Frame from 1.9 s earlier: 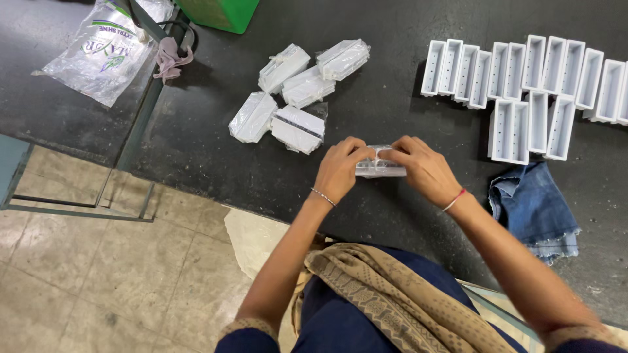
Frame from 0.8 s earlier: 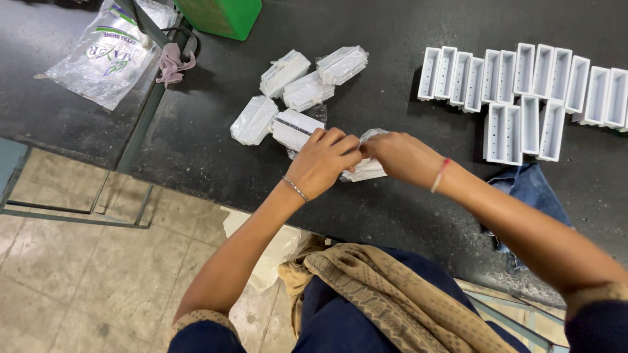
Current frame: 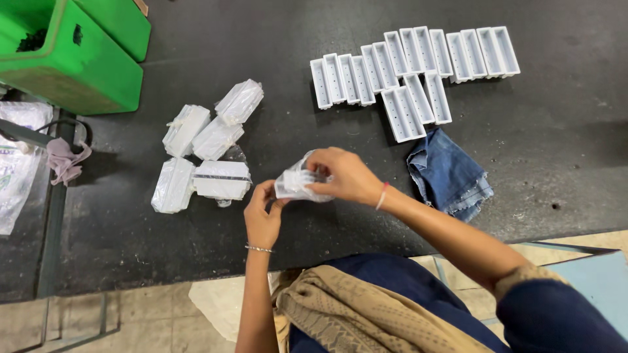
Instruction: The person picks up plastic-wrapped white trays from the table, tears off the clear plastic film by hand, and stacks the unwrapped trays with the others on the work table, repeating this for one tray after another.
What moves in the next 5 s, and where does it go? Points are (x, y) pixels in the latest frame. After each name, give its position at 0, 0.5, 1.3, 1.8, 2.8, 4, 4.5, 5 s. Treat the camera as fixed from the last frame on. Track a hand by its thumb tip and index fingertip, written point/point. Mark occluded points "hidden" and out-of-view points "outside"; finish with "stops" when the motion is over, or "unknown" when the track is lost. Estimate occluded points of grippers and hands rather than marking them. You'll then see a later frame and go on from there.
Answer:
white plastic tray: (306, 178) (381, 127) (377, 108) stops
white plastic tray: (297, 190) (284, 188) (309, 195) (314, 198) (364, 117) hidden (363, 106) (363, 106)
clear plastic wrapper: (300, 179) (284, 166) (317, 179) (326, 195) (308, 242) hidden hidden hidden
left hand: (286, 197)/(277, 185) (268, 196)/(256, 187) (286, 196)/(282, 187) (279, 194)/(287, 194) (315, 253)/(297, 233) (233, 257)/(212, 255) (266, 220)/(254, 208) (270, 228)/(261, 215)
right hand: (310, 185)/(313, 169) (373, 146)/(388, 138) (337, 170)/(332, 162) (318, 210)/(312, 183) (349, 146)/(354, 117) (373, 125)/(374, 117) (351, 151)/(350, 145) (239, 199)/(227, 164)

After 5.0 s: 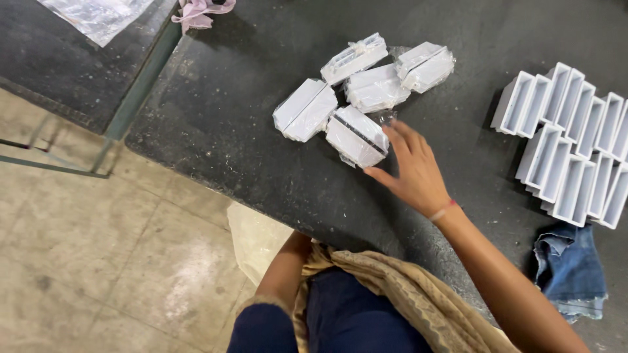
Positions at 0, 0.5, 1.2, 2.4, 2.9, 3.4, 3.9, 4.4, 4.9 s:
white plastic tray: (364, 128) (373, 142) (433, 209) (443, 219) (448, 217) (448, 217) (457, 221) (455, 220) (450, 213)
white plastic tray: (350, 144) (361, 156) (427, 218) (439, 227) (445, 225) (445, 226) (452, 230) (451, 229) (447, 227)
clear plastic wrapper: (357, 136) (367, 149) (432, 210) (441, 219) (446, 217) (447, 218) (457, 222) (455, 218) (449, 214)
left hand: (331, 193)/(328, 175) (303, 222)/(295, 205) (437, 226)/(434, 186) (442, 189)/(431, 193) (448, 217)/(439, 191) (444, 212)/(435, 196) (448, 209)/(446, 208) (445, 206)/(441, 205) (435, 204)/(439, 205)
right hand: (369, 170)/(386, 129) (375, 181)/(390, 140) (445, 217)/(427, 207) (448, 223)/(446, 210) (471, 212)/(467, 207) (475, 214)/(471, 214) (477, 213)/(477, 206) (464, 220)/(461, 212) (454, 222)/(460, 216)

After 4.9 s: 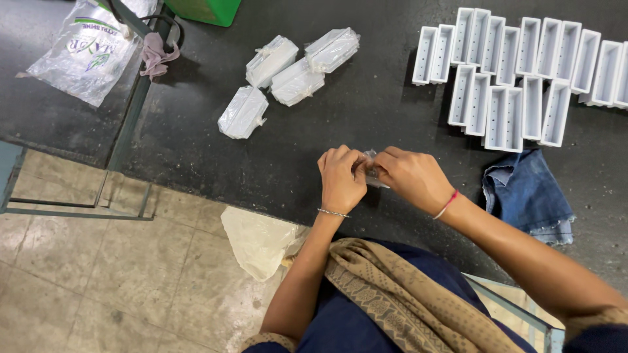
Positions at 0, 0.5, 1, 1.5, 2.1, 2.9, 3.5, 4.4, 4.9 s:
white plastic tray: (373, 167) (373, 169) (376, 169) (380, 168) (395, 185) (403, 185) (420, 197) (415, 182) (439, 174)
white plastic tray: (374, 179) (371, 178) (373, 178) (360, 171) (374, 190) (384, 198) (378, 214) (380, 196) (315, 160)
clear plastic wrapper: (372, 168) (372, 167) (376, 168) (374, 170) (388, 187) (405, 178) (396, 201) (399, 182) (412, 176)
left hand: (363, 163)/(365, 163) (370, 163)/(366, 163) (368, 160)/(365, 160) (341, 152)/(346, 154) (374, 167)/(371, 164) (359, 171)/(373, 169) (365, 184)/(383, 179) (381, 194)/(379, 170) (297, 157)/(306, 144)
right hand: (376, 173)/(382, 166) (384, 164)/(387, 160) (390, 170)/(392, 162) (382, 172)/(380, 154) (394, 168)/(388, 167) (415, 164)/(395, 166) (419, 179)/(399, 179) (406, 155)/(400, 151) (449, 148)/(447, 140)

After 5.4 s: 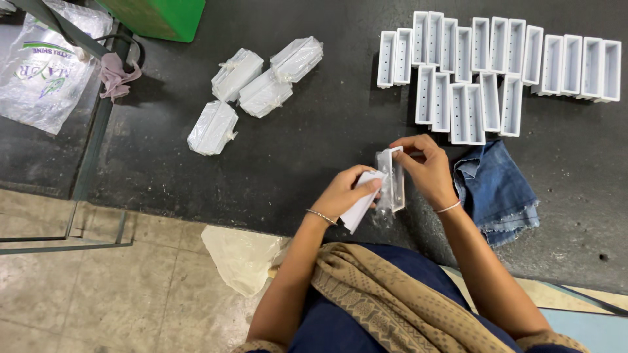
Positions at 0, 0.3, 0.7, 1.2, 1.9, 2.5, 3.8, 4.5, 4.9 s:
white plastic tray: (394, 178) (390, 180) (386, 138) (390, 129) (405, 98) stops
white plastic tray: (362, 200) (335, 192) (290, 198) (354, 167) (310, 163) (321, 157) hidden hidden (391, 94)
clear plastic wrapper: (384, 188) (368, 185) (361, 161) (361, 161) (361, 161) (295, 141) hidden hidden hidden
left hand: (376, 181)/(379, 176) (335, 172)/(340, 166) (285, 175)/(291, 174) (343, 146)/(355, 140) (296, 141)/(303, 136) (288, 144)/(300, 133) (214, 237)/(217, 241) (273, 186)/(276, 189) (271, 193)/(276, 195)
right hand: (396, 155)/(395, 148) (393, 155)/(391, 148) (394, 111)/(393, 107) (390, 101)/(391, 99) (389, 74)/(390, 65) (325, 156)/(331, 158) (402, 109)/(404, 107) (455, 169)/(462, 167) (367, 144)/(372, 136)

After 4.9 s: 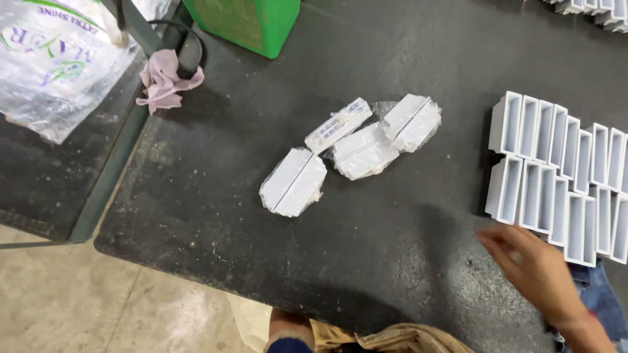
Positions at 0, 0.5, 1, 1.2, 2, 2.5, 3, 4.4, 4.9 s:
plastic-wrapped pack of white trays: (411, 123) (414, 116) (444, 237) (462, 258) (430, 251) (515, 307) (523, 314) (535, 317) (532, 321)
left hand: (301, 235)/(302, 235) (288, 241)/(290, 241) (258, 278)/(248, 282) (211, 277)/(195, 278) (443, 230)/(433, 216) (517, 300)/(512, 294) (536, 319)/(537, 291) (544, 328)/(545, 305) (543, 336)/(548, 318)
right hand: (480, 244)/(483, 233) (409, 137)/(396, 114) (457, 273)/(446, 251) (484, 306)/(476, 281) (513, 339)/(509, 330) (529, 307)/(528, 287) (537, 310)/(541, 304) (563, 328)/(566, 322) (561, 327)/(552, 329)

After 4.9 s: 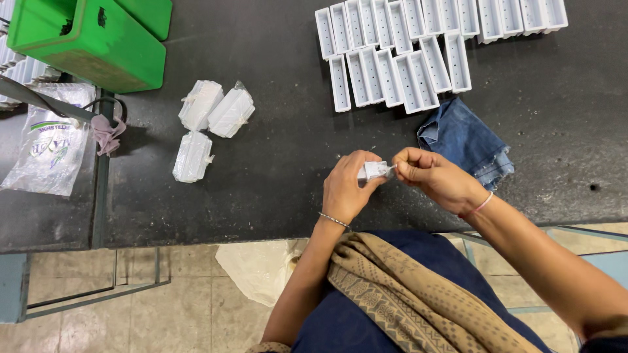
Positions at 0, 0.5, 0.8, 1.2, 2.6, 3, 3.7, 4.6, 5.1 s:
plastic-wrapped pack of white trays: (375, 172) (363, 170) (360, 170) (364, 167) (372, 165) (377, 165) hidden (376, 168) (378, 170)
left hand: (384, 179)/(375, 162) (370, 166)/(363, 160) (354, 155)/(349, 155) (366, 156)/(362, 156) (372, 160)/(368, 159) (375, 161)/(372, 161) (396, 156)/(394, 158) (377, 164)/(373, 161) (380, 164)/(377, 161)
right hand: (399, 166)/(397, 171) (381, 155)/(380, 162) (376, 148)/(378, 145) (377, 162)/(375, 151) (387, 161)/(388, 159) (391, 169)/(389, 156) (424, 154)/(425, 144) (400, 163)/(400, 153) (394, 172)/(395, 161)

